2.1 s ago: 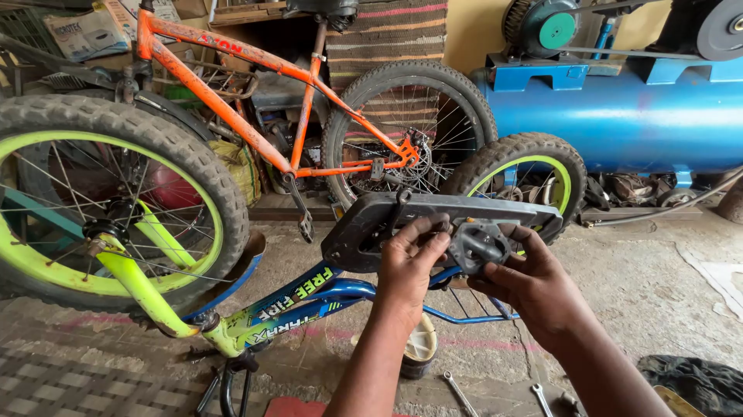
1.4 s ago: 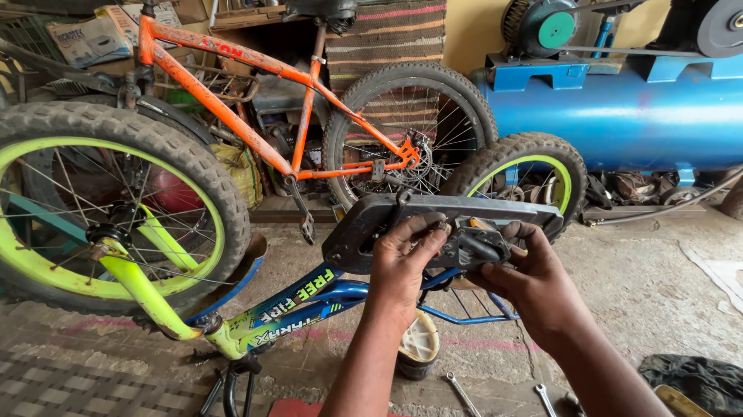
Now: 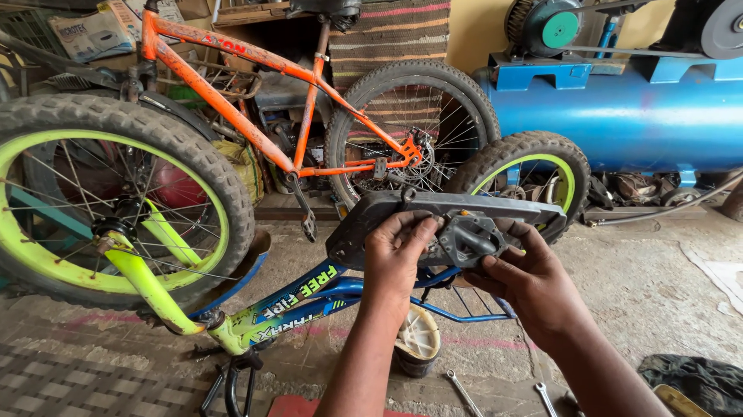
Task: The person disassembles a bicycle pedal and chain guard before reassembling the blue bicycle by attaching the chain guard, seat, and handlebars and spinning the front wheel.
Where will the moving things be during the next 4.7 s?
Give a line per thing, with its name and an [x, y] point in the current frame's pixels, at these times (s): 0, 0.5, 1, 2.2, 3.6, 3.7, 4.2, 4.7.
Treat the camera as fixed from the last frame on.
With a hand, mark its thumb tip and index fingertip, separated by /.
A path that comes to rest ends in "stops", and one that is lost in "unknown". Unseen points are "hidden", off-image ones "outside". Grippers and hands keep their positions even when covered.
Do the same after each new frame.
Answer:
black bicycle pedal: [470, 240] [457, 225] [440, 210] [434, 215] stops
left hand: [434, 221]/[435, 216] [410, 220]/[410, 205] [407, 203]/[418, 182] [403, 203]/[409, 188] [404, 202]/[415, 187] stops
right hand: [489, 260]/[490, 225] [467, 253]/[484, 217] [447, 240]/[467, 202] [438, 239]/[461, 213] [446, 236]/[453, 216] stops

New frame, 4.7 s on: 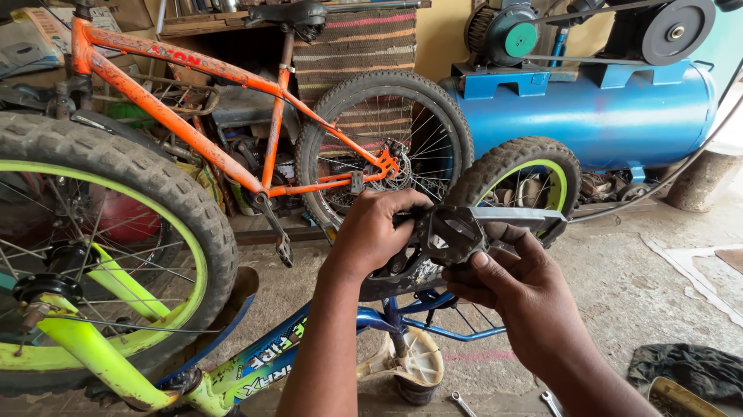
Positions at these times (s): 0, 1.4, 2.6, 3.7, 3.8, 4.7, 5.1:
black bicycle pedal: [450, 234] [467, 233] [463, 229] [490, 213] stops
left hand: [416, 222]/[432, 203] [422, 222]/[439, 198] [439, 240]/[474, 230] [483, 226]/[490, 216] [479, 228]/[485, 216] [509, 246]/[461, 215] [508, 243]/[462, 214]
right hand: [479, 256]/[476, 234] [489, 252]/[493, 230] [488, 213]/[476, 188] [492, 192]/[483, 174] [489, 195]/[479, 176] stops

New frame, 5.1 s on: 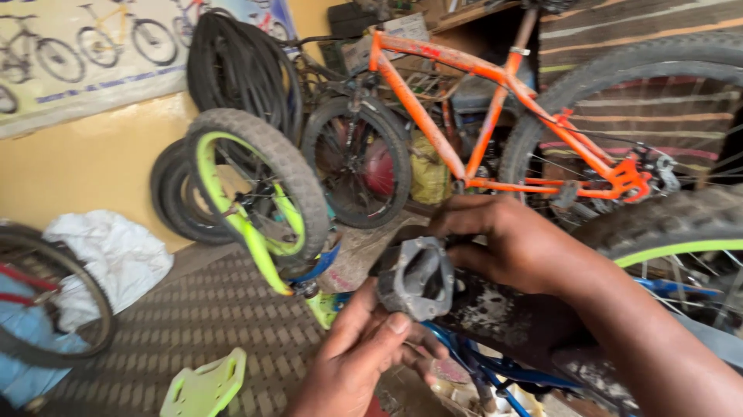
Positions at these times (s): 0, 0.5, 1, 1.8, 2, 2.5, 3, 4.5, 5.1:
left hand: [396, 318]/[403, 268] [395, 319]/[408, 274] [394, 316]/[407, 272] [395, 313]/[407, 273] [395, 315]/[408, 276] [394, 319]/[410, 275] [399, 311]/[418, 283] [401, 312]/[416, 272] [389, 309]/[410, 279]

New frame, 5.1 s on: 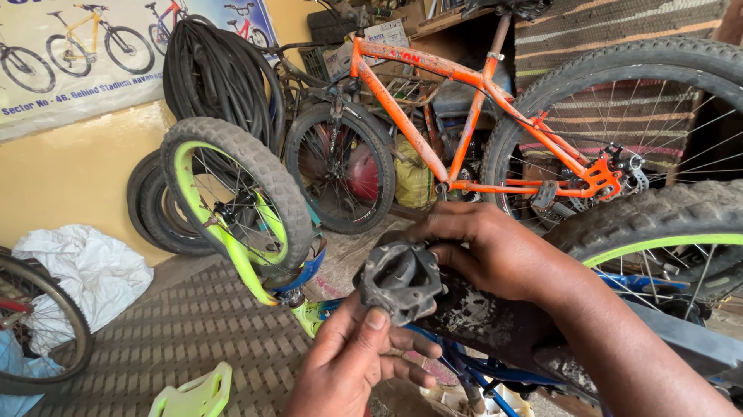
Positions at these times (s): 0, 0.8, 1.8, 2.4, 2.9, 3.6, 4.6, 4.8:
black bicycle pedal: [401, 280] [408, 284] [411, 286] [415, 290] [417, 293] [424, 313] [401, 280] [400, 276]
left hand: [373, 312]/[394, 281] [387, 318]/[404, 280] [389, 319]/[402, 277] [397, 324]/[410, 286] [405, 321]/[415, 291] [402, 258]/[423, 248] [401, 238]/[418, 241] [399, 238]/[415, 241]
right hand: [435, 260]/[411, 239] [442, 262]/[421, 239] [444, 267]/[425, 246] [446, 264]/[429, 247] [427, 350]/[405, 279] [413, 363]/[468, 315] [377, 313]/[433, 284] [374, 309]/[433, 282]

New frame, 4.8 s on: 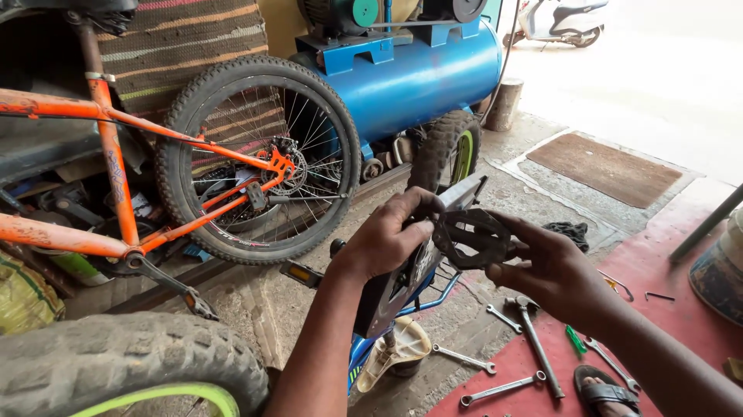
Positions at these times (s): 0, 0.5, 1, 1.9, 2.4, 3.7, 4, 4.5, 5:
black bicycle pedal: [472, 239] [472, 237] [466, 240] [459, 241] [459, 243] [457, 242] stops
left hand: [431, 224]/[439, 215] [429, 221]/[439, 206] [430, 215]/[437, 210] [420, 220]/[432, 214] [420, 218]/[429, 211] [418, 221]/[427, 217] [417, 220]/[428, 213] [413, 225]/[427, 209] [416, 214]/[427, 210]
right hand: [493, 273]/[489, 217] [487, 270]/[488, 218] [489, 255]/[481, 230] [479, 260]/[476, 233] [477, 276]/[482, 231] [483, 267]/[491, 219] [500, 273]/[504, 222] [484, 264]/[490, 220] [480, 257]/[492, 253]

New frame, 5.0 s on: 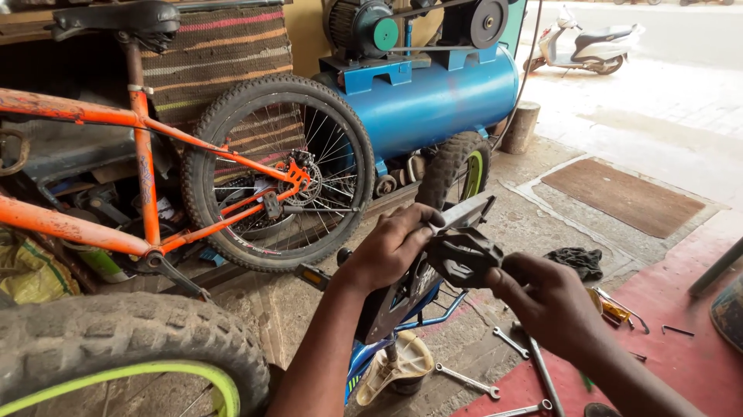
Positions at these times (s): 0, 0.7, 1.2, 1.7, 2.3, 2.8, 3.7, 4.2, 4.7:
black bicycle pedal: [464, 257] [456, 254] [460, 276] stops
silver open-ended wrench: [631, 403] [631, 403] [631, 403] [631, 403] [654, 413] [651, 389] [557, 251] [468, 153] [452, 210]
left hand: [427, 231]/[439, 228] [423, 232]/[430, 218] [641, 410]/[643, 390] [641, 316]/[638, 311] [718, 296]/[706, 290] [701, 329]/[686, 319] [618, 241]/[601, 223] [430, 280]/[411, 269] [441, 278]/[435, 255]
right hand: [488, 277]/[501, 275] [487, 294]/[498, 238] [592, 301]/[587, 280] [579, 357]/[563, 342] outside/[666, 407] [661, 395]/[655, 391] [589, 257]/[576, 247] [491, 147]/[483, 92] [467, 190]/[459, 139]

